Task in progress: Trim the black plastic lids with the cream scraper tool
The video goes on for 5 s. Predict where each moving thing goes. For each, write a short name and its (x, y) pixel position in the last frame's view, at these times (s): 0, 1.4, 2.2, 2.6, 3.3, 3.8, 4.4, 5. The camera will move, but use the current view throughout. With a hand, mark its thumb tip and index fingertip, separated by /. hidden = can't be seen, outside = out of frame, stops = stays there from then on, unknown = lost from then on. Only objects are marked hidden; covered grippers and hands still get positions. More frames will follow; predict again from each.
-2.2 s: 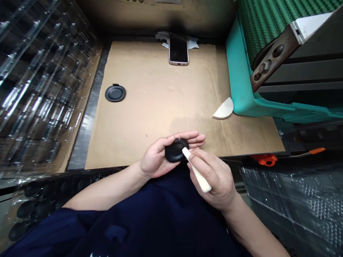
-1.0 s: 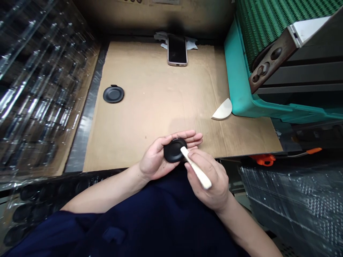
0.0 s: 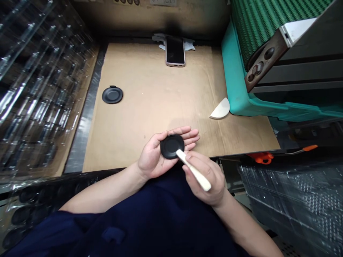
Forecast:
cream scraper tool: (194, 170) (205, 169) (213, 154) (214, 147) (207, 147) stops
left hand: (169, 131)/(190, 129) (169, 132)/(192, 131) (166, 131)/(189, 128) (164, 130)/(189, 129) (179, 147)/(186, 138) (179, 150)/(186, 140) (181, 150)/(186, 140) (178, 146)/(185, 144)
right hand: (188, 169)/(187, 159) (194, 166)/(199, 156) (202, 154)/(210, 142) (202, 148)/(208, 137) (199, 148)/(203, 137) stops

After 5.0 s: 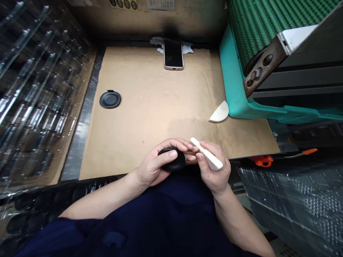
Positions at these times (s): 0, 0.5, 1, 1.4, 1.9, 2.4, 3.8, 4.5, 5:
black plastic lid: (173, 158) (171, 158) (171, 156) (172, 156) (172, 155) (159, 146) (119, 108) (112, 119) (112, 119)
cream scraper tool: (207, 154) (206, 154) (209, 154) (199, 178) (183, 177) (209, 142) (208, 146) stops
left hand: (177, 152)/(184, 150) (163, 140)/(182, 147) (165, 139)/(190, 140) (166, 139)/(190, 138) (169, 141)/(189, 136) (176, 160)/(137, 110) (130, 109)/(130, 96) (98, 75)/(122, 83) (101, 76)/(122, 81)
right hand: (198, 155)/(203, 144) (198, 155)/(202, 143) (200, 155)/(205, 144) (191, 175)/(191, 162) (181, 179)/(173, 168) (202, 142)/(202, 134) (201, 147)/(200, 139) stops

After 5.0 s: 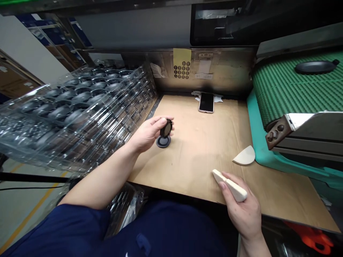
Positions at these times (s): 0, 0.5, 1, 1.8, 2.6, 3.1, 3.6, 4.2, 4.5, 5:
black plastic lid: (166, 128) (157, 128) (163, 121) stops
black plastic lid: (315, 67) (315, 67) (315, 67) (315, 67) (304, 63) (212, 170) (195, 179) (195, 182) (194, 181) (194, 178)
cream scraper tool: (230, 186) (229, 185) (229, 185) (246, 189) (258, 192) (254, 191) (216, 200) (201, 197) (200, 192) (194, 185)
left hand: (165, 118)/(172, 119) (165, 130)/(162, 124) (167, 126)/(164, 118) (209, 137)/(216, 114) (314, 73)/(316, 44) (220, 165)/(213, 159) (194, 164)/(214, 168) (194, 168)/(213, 166) (193, 168)/(211, 172) (184, 157)/(204, 174)
right hand: (223, 184)/(223, 176) (223, 185)/(222, 176) (223, 185)/(223, 176) (241, 187)/(244, 187) (253, 190)/(257, 189) (248, 190)/(252, 185) (212, 201)/(213, 191) (202, 196)/(200, 191) (198, 192)/(197, 186) (192, 189)/(190, 182)

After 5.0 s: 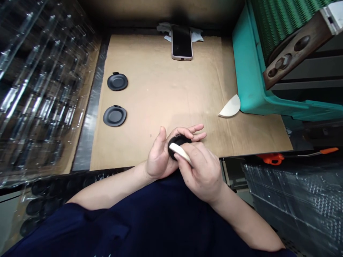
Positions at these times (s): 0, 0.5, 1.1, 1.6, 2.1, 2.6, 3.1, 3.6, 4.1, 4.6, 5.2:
cream scraper tool: (181, 153) (172, 167) (180, 158) (182, 160) (191, 155) (195, 146) (192, 157) (182, 161) (185, 158) (176, 163) (181, 156)
left hand: (162, 124)/(190, 139) (161, 124)/(192, 141) (162, 124)/(190, 142) (173, 130)/(187, 139) (174, 127)/(190, 133) (179, 130)/(200, 132) (176, 128)/(199, 130) (173, 127)/(193, 136) (171, 125)/(194, 136) (168, 124)/(198, 141) (169, 124)/(199, 141)
right hand: (179, 158)/(176, 151) (178, 167)/(172, 162) (180, 160)/(176, 155) (184, 164)/(179, 158) (190, 158)/(188, 150) (195, 149)/(193, 140) (191, 157)/(189, 150) (184, 163)/(181, 156) (183, 163)/(180, 156) (179, 162)/(176, 156) (184, 160)/(179, 153)

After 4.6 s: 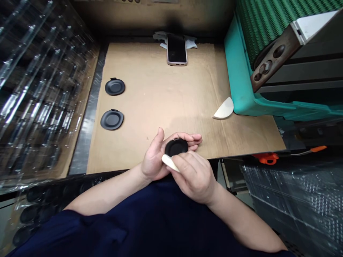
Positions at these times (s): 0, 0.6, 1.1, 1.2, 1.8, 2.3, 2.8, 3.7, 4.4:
cream scraper tool: (171, 163) (176, 156) (180, 169) (184, 167) (181, 170) (183, 167) (194, 156) (198, 153) (200, 154)
left hand: (162, 125)/(192, 141) (164, 125)/(192, 142) (162, 125)/(191, 143) (161, 125)/(190, 142) (165, 127)/(191, 144) (171, 131)/(191, 141) (174, 133)/(195, 133) (177, 136)/(199, 136) (176, 136)/(199, 136)
right hand: (174, 163)/(171, 157) (179, 160)/(174, 153) (180, 170)/(175, 164) (182, 167)/(178, 163) (182, 172)/(177, 167) (186, 166)/(181, 162) (192, 158)/(189, 152) (194, 153)/(194, 146) (196, 154)/(197, 146)

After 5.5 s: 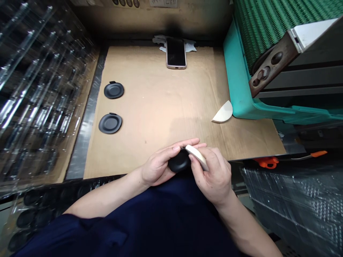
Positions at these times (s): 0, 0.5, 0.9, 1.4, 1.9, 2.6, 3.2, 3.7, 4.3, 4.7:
black plastic lid: (179, 161) (179, 161) (179, 161) (177, 156) (176, 157) (177, 157) (176, 156) (172, 153) (174, 157) (176, 159)
cream scraper tool: (197, 157) (199, 158) (198, 159) (191, 161) (191, 165) (205, 160) (195, 170) (182, 168) (174, 166) (180, 158)
left hand: (179, 145)/(199, 142) (179, 145)/(199, 141) (179, 146)/(199, 142) (175, 141)/(196, 138) (174, 142)/(196, 138) (174, 141)/(196, 137) (174, 140)/(194, 136) (169, 138)/(187, 138) (164, 133)/(188, 148) (162, 132)/(193, 147)
right hand: (194, 157)/(194, 150) (195, 158)/(196, 151) (194, 159)/(194, 152) (190, 158)/(190, 152) (192, 163)/(191, 157) (200, 160)/(200, 154) (194, 167)/(190, 164) (183, 169)/(179, 163) (176, 167)/(172, 161) (179, 164)/(175, 157)

